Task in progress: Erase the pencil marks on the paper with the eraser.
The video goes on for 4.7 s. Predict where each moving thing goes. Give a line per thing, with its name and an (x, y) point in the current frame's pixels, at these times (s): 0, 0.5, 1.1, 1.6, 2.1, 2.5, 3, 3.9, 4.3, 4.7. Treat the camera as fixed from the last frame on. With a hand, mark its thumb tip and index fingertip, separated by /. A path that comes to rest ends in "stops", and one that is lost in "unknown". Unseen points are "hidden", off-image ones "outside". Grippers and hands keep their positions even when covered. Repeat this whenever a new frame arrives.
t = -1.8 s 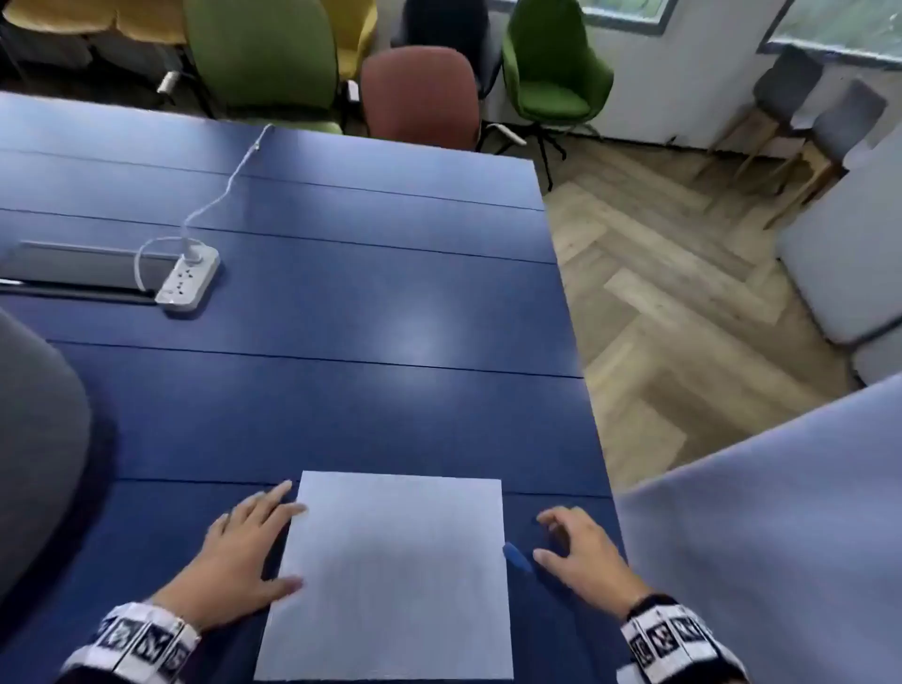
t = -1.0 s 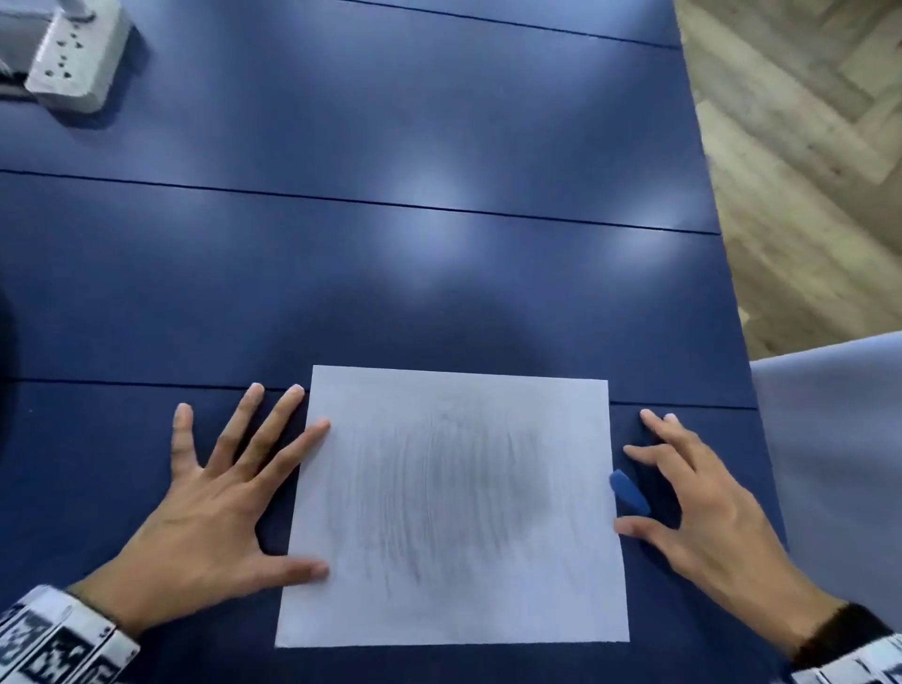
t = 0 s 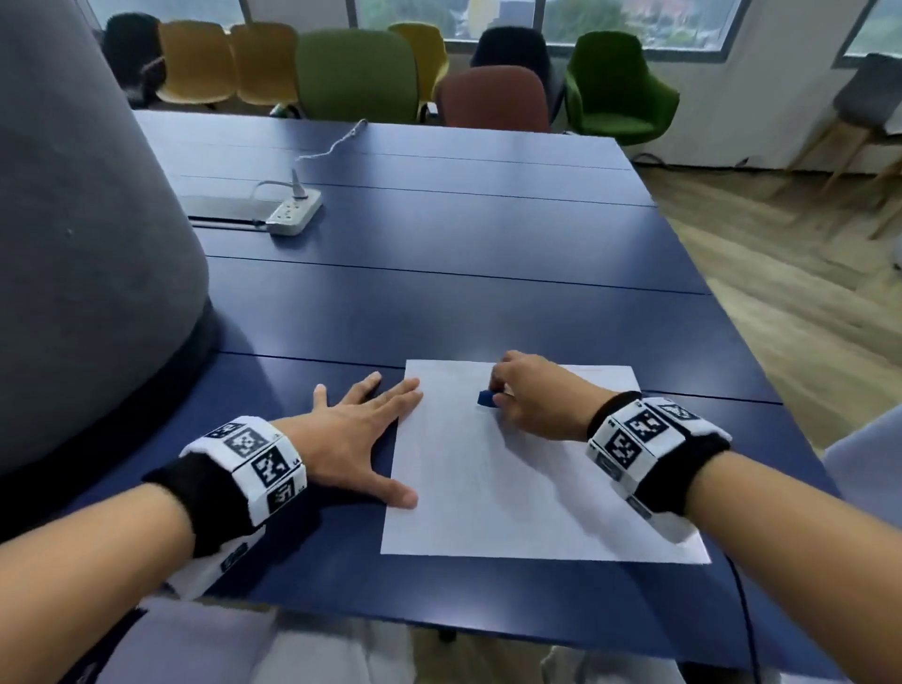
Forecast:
small blue eraser: (488, 399) (491, 403) (457, 398) (449, 388) (430, 427) (432, 424) (434, 418) (437, 459) (439, 465) (441, 511)
left hand: (415, 508)/(420, 394) (410, 525)/(420, 398) (413, 505)/(427, 401) (412, 518)/(424, 393) (405, 529)/(426, 393) (404, 531)/(427, 394) (406, 528)/(426, 392) (421, 538)/(431, 396) (415, 549)/(429, 396) (414, 548)/(429, 398)
right hand: (497, 392)/(498, 398) (493, 394)/(518, 403) (459, 399)/(448, 388) (449, 390)/(448, 384) (431, 428)/(429, 421) (433, 423)/(430, 414) (434, 421)/(431, 412) (442, 458)/(437, 453) (445, 463)/(441, 458) (443, 508)/(440, 501)

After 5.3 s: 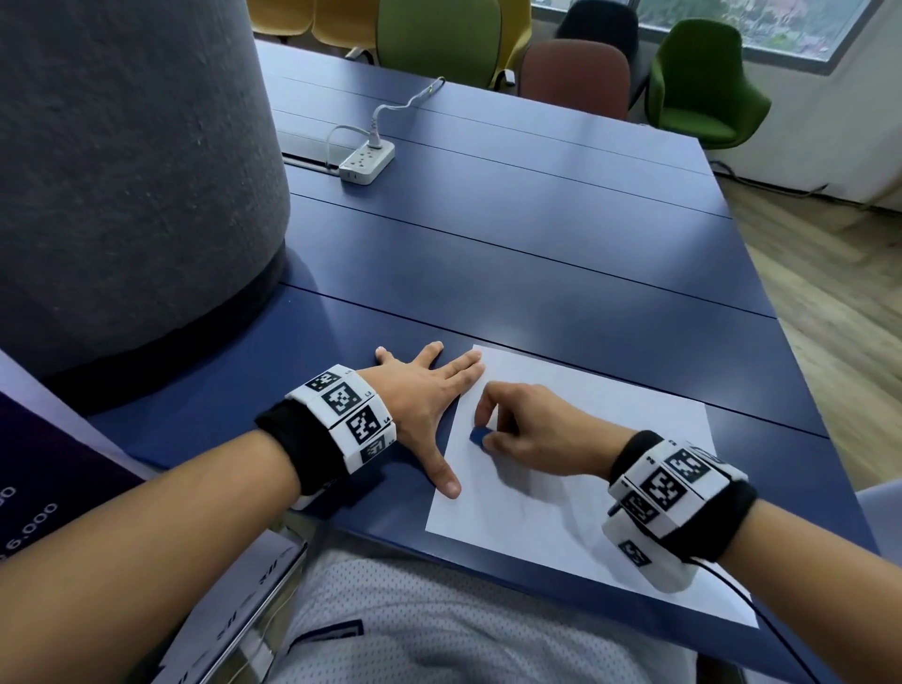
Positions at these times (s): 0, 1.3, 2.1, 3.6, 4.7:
small blue eraser: (481, 437) (490, 397) (496, 419) (495, 435) (496, 437)
right hand: (483, 438)/(482, 427) (492, 397)/(488, 390) (500, 417)/(497, 411) (501, 431)/(497, 427) (501, 437)/(497, 431)

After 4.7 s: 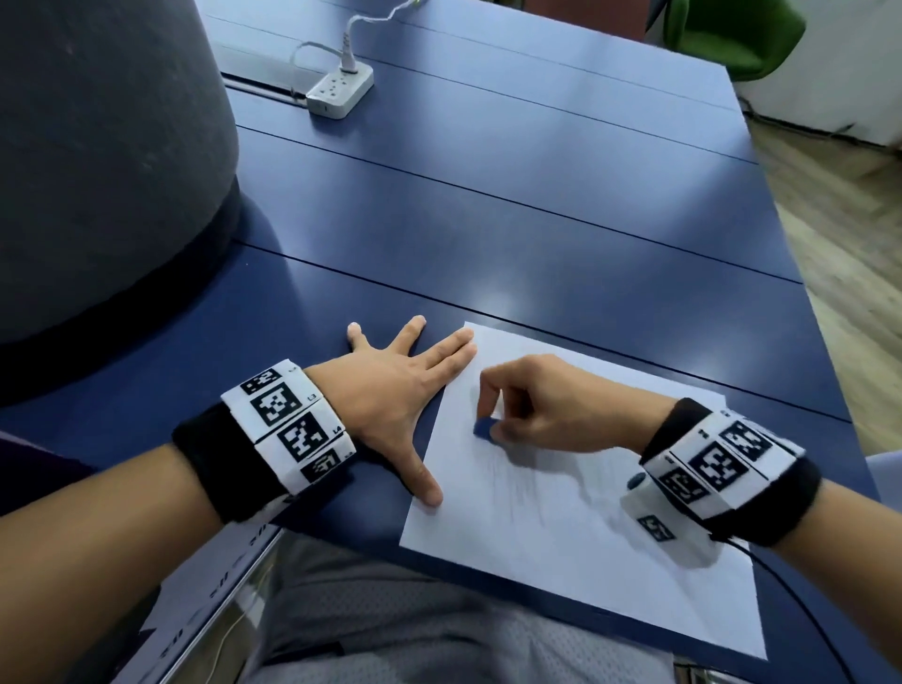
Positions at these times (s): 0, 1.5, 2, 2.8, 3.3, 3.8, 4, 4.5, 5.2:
small blue eraser: (485, 427) (485, 420) (495, 378) (486, 379) (508, 365) (487, 392) (494, 346) (497, 396) (497, 425)
right hand: (490, 427)/(486, 421) (490, 419)/(486, 412) (496, 380)/(496, 374) (488, 376)/(489, 372) (512, 364)/(508, 359) (493, 390)/(486, 384) (498, 341)/(497, 335) (500, 395)/(502, 391) (500, 424)/(499, 420)

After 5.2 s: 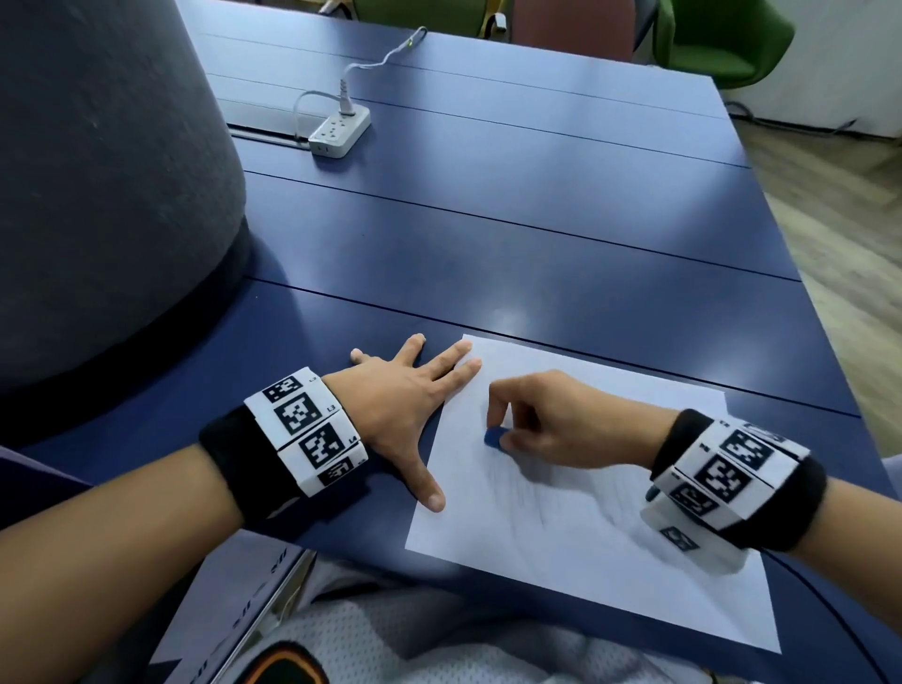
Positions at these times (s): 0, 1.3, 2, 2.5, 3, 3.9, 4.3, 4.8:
small blue eraser: (496, 437) (498, 483) (497, 420) (489, 450) (484, 380) (485, 388) (477, 402) (494, 411)
left hand: (435, 514)/(473, 361) (436, 514)/(472, 362) (438, 488)/(469, 345) (440, 478)/(472, 338) stops
right hand: (500, 436)/(498, 432) (505, 475)/(499, 471) (501, 417)/(492, 408) (497, 450)/(483, 449) (489, 379)/(481, 374) (491, 386)/(487, 383) (485, 401)/(479, 397) (504, 409)/(494, 406)

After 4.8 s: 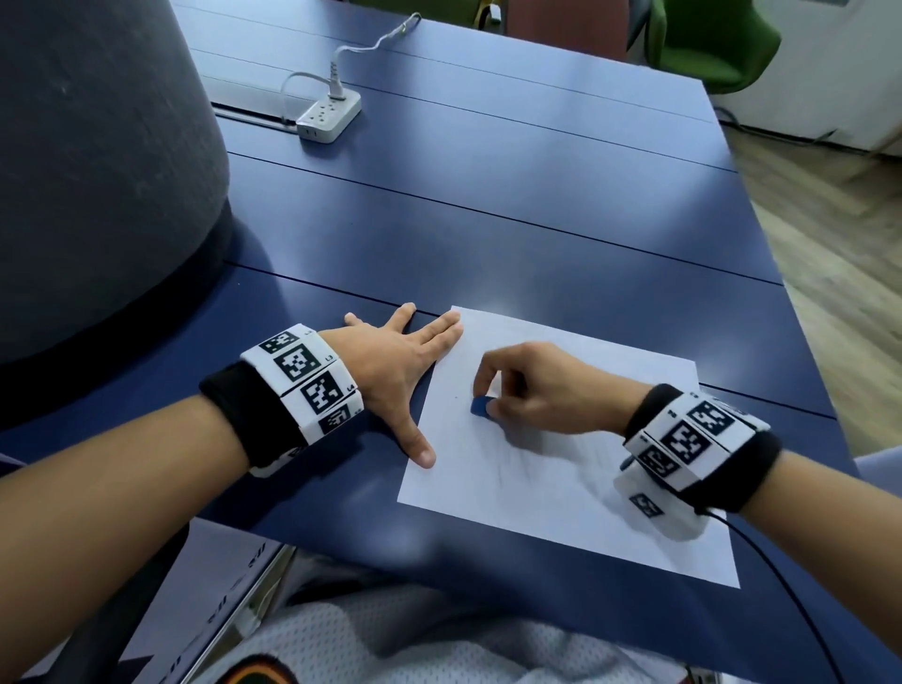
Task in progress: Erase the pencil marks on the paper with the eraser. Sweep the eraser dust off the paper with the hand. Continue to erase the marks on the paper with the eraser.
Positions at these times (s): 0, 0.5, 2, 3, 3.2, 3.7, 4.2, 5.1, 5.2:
small blue eraser: (482, 406) (490, 468) (579, 520) (578, 485) (524, 422) (487, 420) (501, 354) (499, 381) (504, 367)
left hand: (428, 469)/(457, 327) (426, 473)/(456, 328) (540, 554)/(548, 438) (432, 488)/(481, 349) (428, 487)/(478, 347) (429, 488)/(474, 341) (429, 488)/(474, 339) (428, 490)/(477, 342) (427, 490)/(480, 344)
right hand: (493, 404)/(482, 401) (497, 466)/(478, 459) (572, 514)/(577, 516) (574, 483)/(580, 483) (525, 423)/(533, 423) (489, 419)/(489, 412) (499, 354)/(501, 348) (507, 378)/(504, 376) (511, 364)/(511, 362)

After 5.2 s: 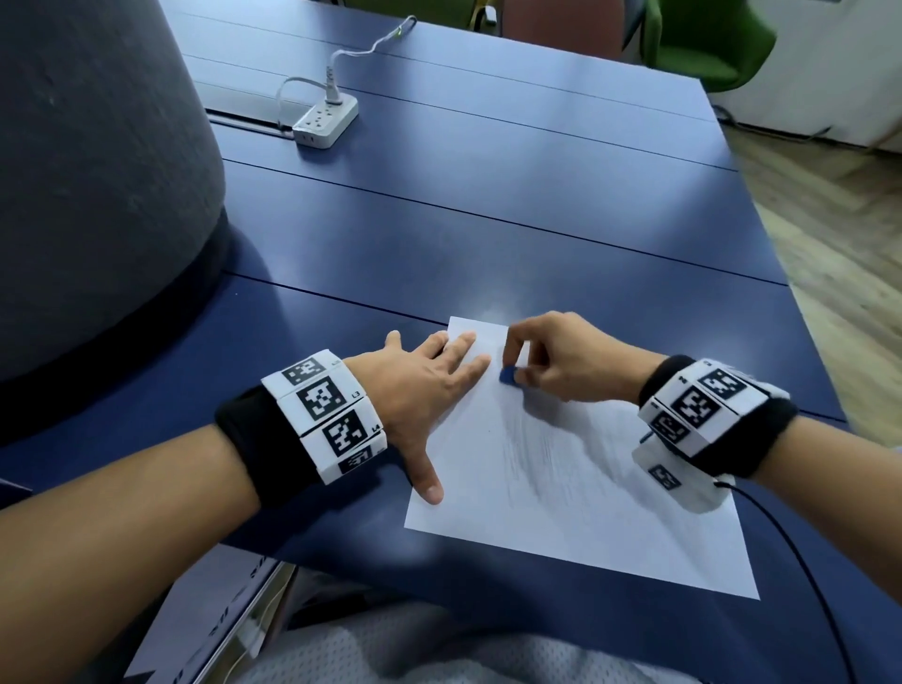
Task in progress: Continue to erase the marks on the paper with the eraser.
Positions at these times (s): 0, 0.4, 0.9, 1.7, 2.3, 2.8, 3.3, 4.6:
small blue eraser: (509, 375) (518, 364) (511, 402) (508, 398) (507, 426) (504, 433) (511, 479) (469, 452)
right hand: (516, 372)/(516, 370) (521, 359)/(523, 357) (520, 399)/(509, 395) (510, 400)/(526, 399) (513, 432)/(522, 425) (511, 438)/(521, 431) (517, 483)/(526, 473) (474, 452)/(486, 441)

